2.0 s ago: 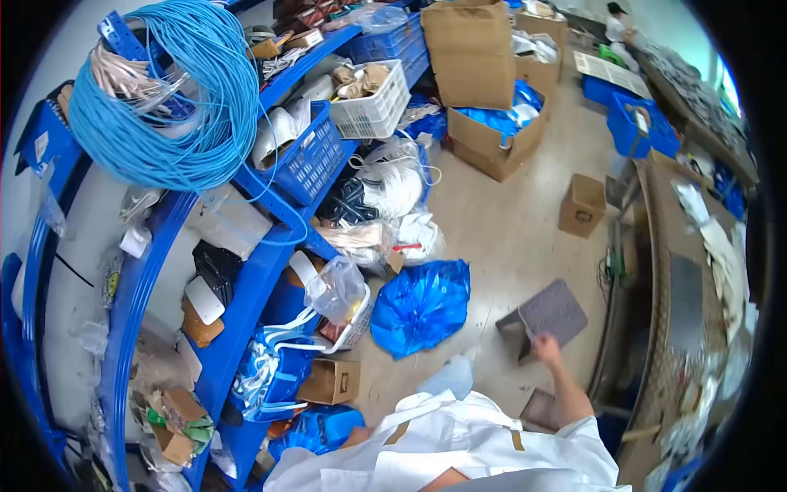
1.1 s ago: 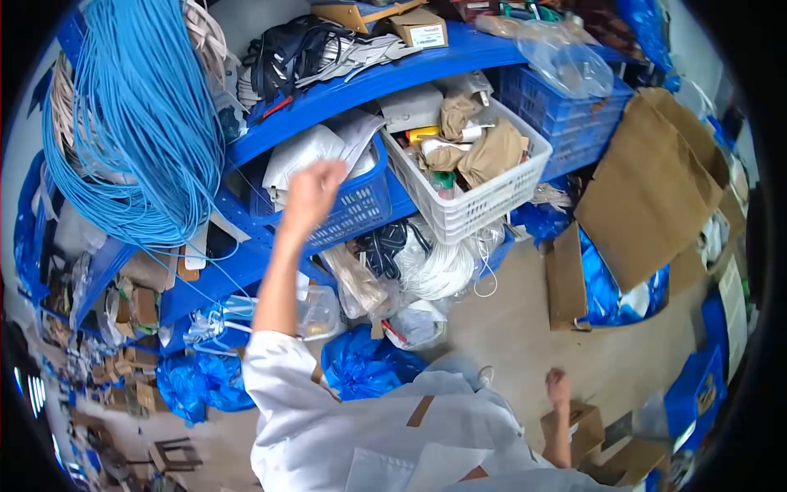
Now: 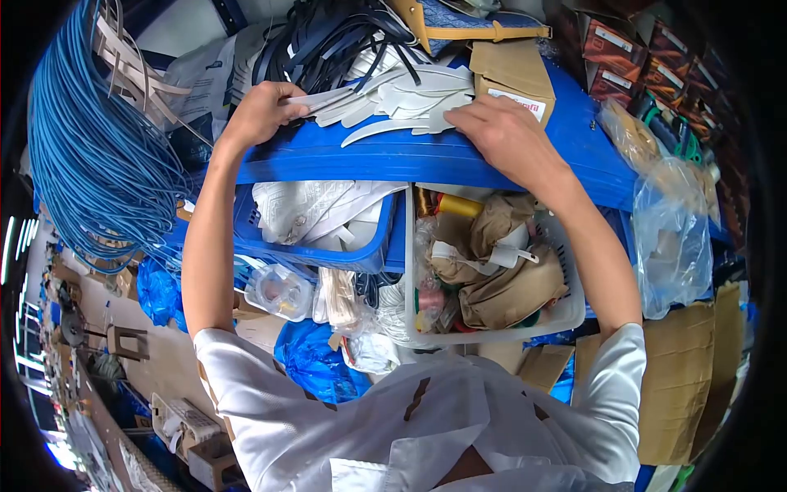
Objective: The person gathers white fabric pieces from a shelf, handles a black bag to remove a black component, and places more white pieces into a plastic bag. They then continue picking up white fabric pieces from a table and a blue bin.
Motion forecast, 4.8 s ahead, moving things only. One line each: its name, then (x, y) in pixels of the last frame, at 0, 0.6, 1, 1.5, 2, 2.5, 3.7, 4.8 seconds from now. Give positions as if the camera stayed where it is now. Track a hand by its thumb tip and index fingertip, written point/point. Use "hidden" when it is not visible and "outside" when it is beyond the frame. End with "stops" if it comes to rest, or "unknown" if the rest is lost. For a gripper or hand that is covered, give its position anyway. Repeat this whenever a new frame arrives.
white half-moon fabric piece: (317, 100) (306, 78) (294, 83) (380, 174) (396, 201) (389, 186) (334, 89) (478, 223)
white half-moon fabric piece: hidden hidden hidden (410, 192) (427, 216) (435, 237) (472, 243) (480, 193)
white T-shaped fabric pieces: (445, 111) (486, 66) (511, 107) (477, 208) (486, 205) (495, 208) (525, 217) (525, 215)
left hand: (304, 112)/(302, 102) (290, 91)/(283, 83) (297, 96)/(298, 92) (376, 208)/(380, 195) (386, 233)/(400, 216) (360, 215)/(369, 200) (319, 97)/(310, 85) (467, 241)/(472, 238)
right hand: (470, 131)/(458, 114) (496, 83)/(504, 75) (512, 112)/(506, 96) (465, 220)/(460, 207) (444, 211)/(440, 208) (459, 221)/(458, 217) (490, 233)/(489, 217) (489, 223)/(490, 221)

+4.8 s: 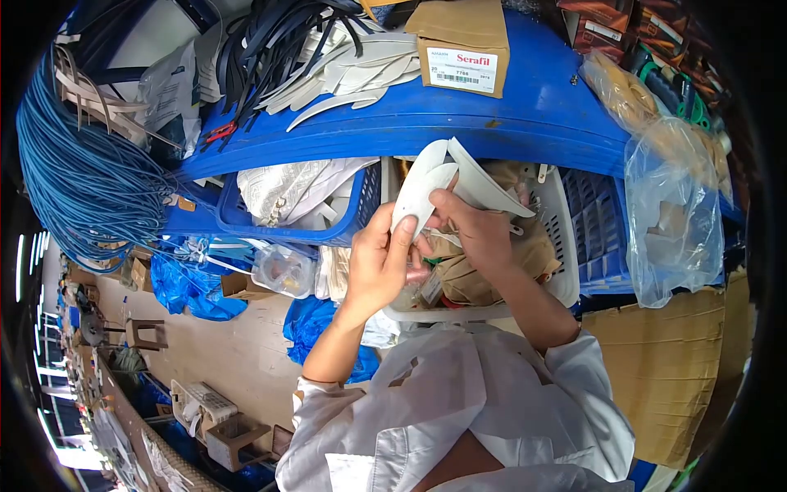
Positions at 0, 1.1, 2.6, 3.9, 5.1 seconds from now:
white half-moon fabric piece: (424, 197) (386, 201) hidden hidden hidden
white T-shaped fabric pieces: (482, 184) (454, 209) hidden (528, 404) hidden
left hand: (409, 217)/(420, 213) (371, 221)/(381, 231) (364, 283)/(363, 276) (532, 399)/(543, 391) unknown
right hand: (438, 195)/(440, 193) (451, 222)/(448, 217) (380, 312)/(334, 265) (514, 418)/(531, 412) unknown

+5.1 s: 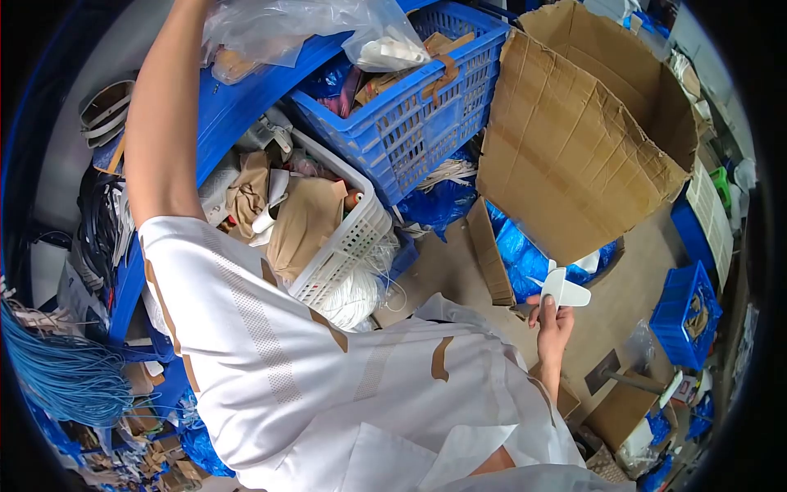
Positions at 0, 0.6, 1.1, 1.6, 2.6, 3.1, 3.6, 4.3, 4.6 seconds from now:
white T-shaped fabric pieces: hidden (548, 281) (641, 339) (694, 328) (721, 354) (675, 338) (691, 351) (706, 409) hidden
flat clear plastic bag: hidden hidden (641, 346) (641, 346) (641, 346) (632, 349) (691, 367) (715, 387) hidden

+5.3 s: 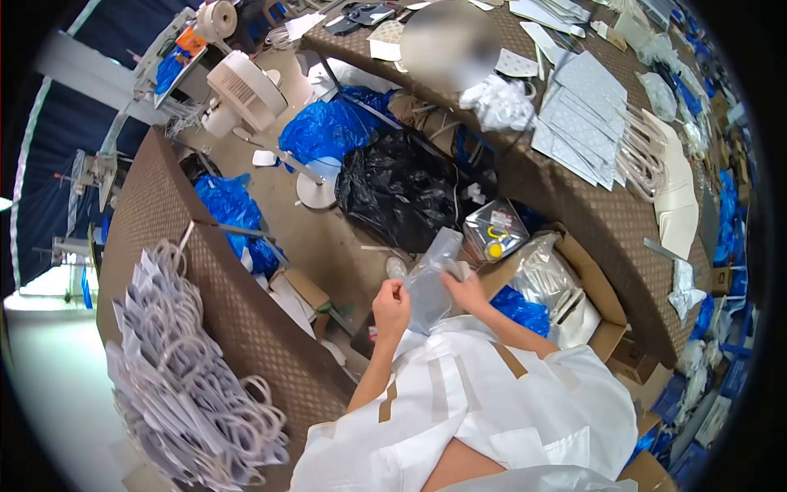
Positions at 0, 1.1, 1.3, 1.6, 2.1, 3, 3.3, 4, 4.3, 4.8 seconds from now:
white T-shaped fabric pieces: (457, 271) (517, 38) (530, 76) (437, 49) stops
flat clear plastic bag: (430, 280) (479, 46) (481, 120) (418, 99) (420, 94) (415, 80) stops
rounded black pouch with white tab: hidden hidden hidden hidden hidden hidden hidden (375, 16) (375, 16) (356, 17)
left hand: (403, 287)/(401, 285) (359, 58)/(361, 60) (351, 46)/(352, 47) (341, 27)/(331, 27) (359, 8)/(357, 1) (334, 22)/(331, 18) (381, 16)/(382, 7) (374, 29)/(374, 23) (374, 29)/(374, 22) (350, 24)/(348, 22)
right hand: (444, 275)/(446, 278) (507, 34)/(515, 33) (523, 80)/(525, 73) (432, 53)/(431, 48) stops

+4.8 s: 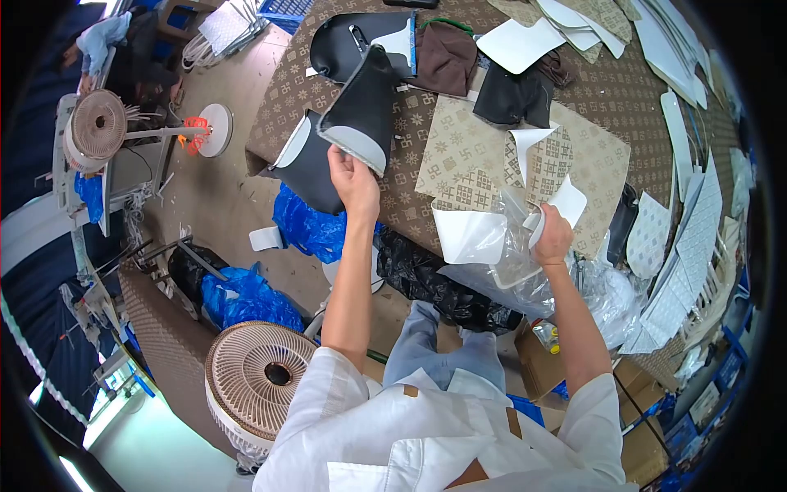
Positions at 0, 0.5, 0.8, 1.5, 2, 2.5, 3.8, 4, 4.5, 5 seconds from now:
white T-shaped fabric pieces: (562, 207) (561, 206) (562, 206) (595, 318) (586, 427) (551, 419) (527, 434) (511, 441) (521, 437) (505, 440)
flat clear plastic bag: (510, 256) (508, 253) (508, 260) (554, 338) (531, 430) (517, 422) (534, 425) (531, 430) (525, 425) (512, 416)
rounded black pouch with white tab: (362, 111) (380, 125) (403, 162) (448, 411) (459, 458) (476, 459) (490, 440) (492, 444) (494, 447) (489, 437)
left hand: (359, 149)/(350, 136) (349, 170)/(339, 149) (365, 205)/(356, 179) (388, 432)/(380, 412) (406, 472)/(409, 462) (432, 491)/(439, 484) (465, 440)/(475, 432) (479, 444)/(489, 436) (496, 451)/(501, 437) (485, 438)/(489, 429)
right hand: (540, 220)/(543, 206) (540, 221)/(542, 204) (541, 219)/(543, 203) (592, 322)/(600, 311) (565, 426)/(565, 417) (540, 420)/(539, 415) (514, 436)/(516, 430) (505, 441)/(511, 434) (510, 438)/(510, 433) (497, 441)/(501, 436)

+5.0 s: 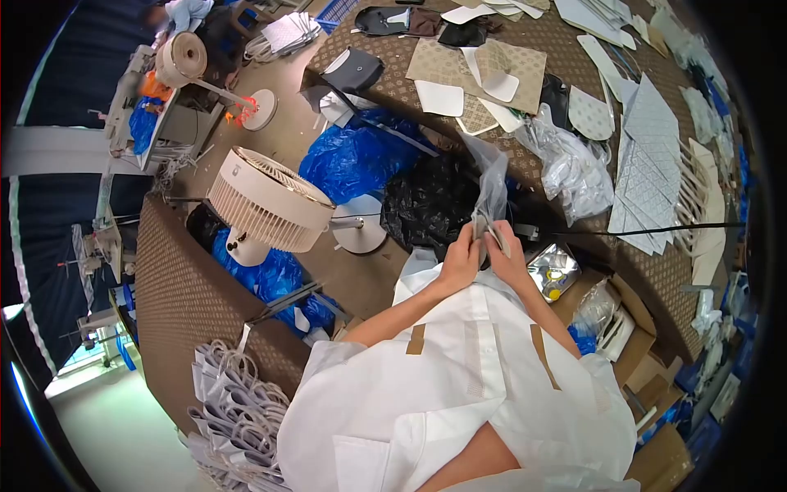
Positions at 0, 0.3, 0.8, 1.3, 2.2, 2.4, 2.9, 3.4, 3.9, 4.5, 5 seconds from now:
white T-shaped fabric pieces: (497, 236) (492, 234) (493, 235) (514, 224) (536, 224) (529, 211) (460, 220) hidden hidden (454, 219) (417, 263)
flat clear plastic bag: (489, 182) (483, 210) (467, 205) (476, 215) (485, 234) (476, 231) (398, 221) (417, 230) (416, 222) (426, 191) (424, 237)
rounded black pouch with white tab: (480, 241) (475, 239) (467, 235) (473, 241) (485, 252) (478, 248) (398, 225) (416, 233) (415, 225) (422, 193) (423, 239)
left hand: (475, 240)/(476, 225) (476, 249)/(483, 233) (464, 229)/(463, 221) (468, 245)/(470, 235) (470, 240)/(467, 237) (458, 228)/(457, 228) (420, 233)/(414, 226) (419, 241)/(419, 224) (419, 235)/(416, 212) (416, 202)/(417, 195) (343, 283)/(351, 283)
right hand: (488, 236)/(491, 230) (483, 230)/(483, 223) (481, 232)/(482, 227) (496, 218)/(493, 220) (513, 216)/(513, 228) (513, 211)/(511, 218) (442, 236)/(446, 247) (437, 252)/(448, 249) (424, 218)/(428, 224) (453, 214)/(458, 221) (418, 267)/(420, 268)

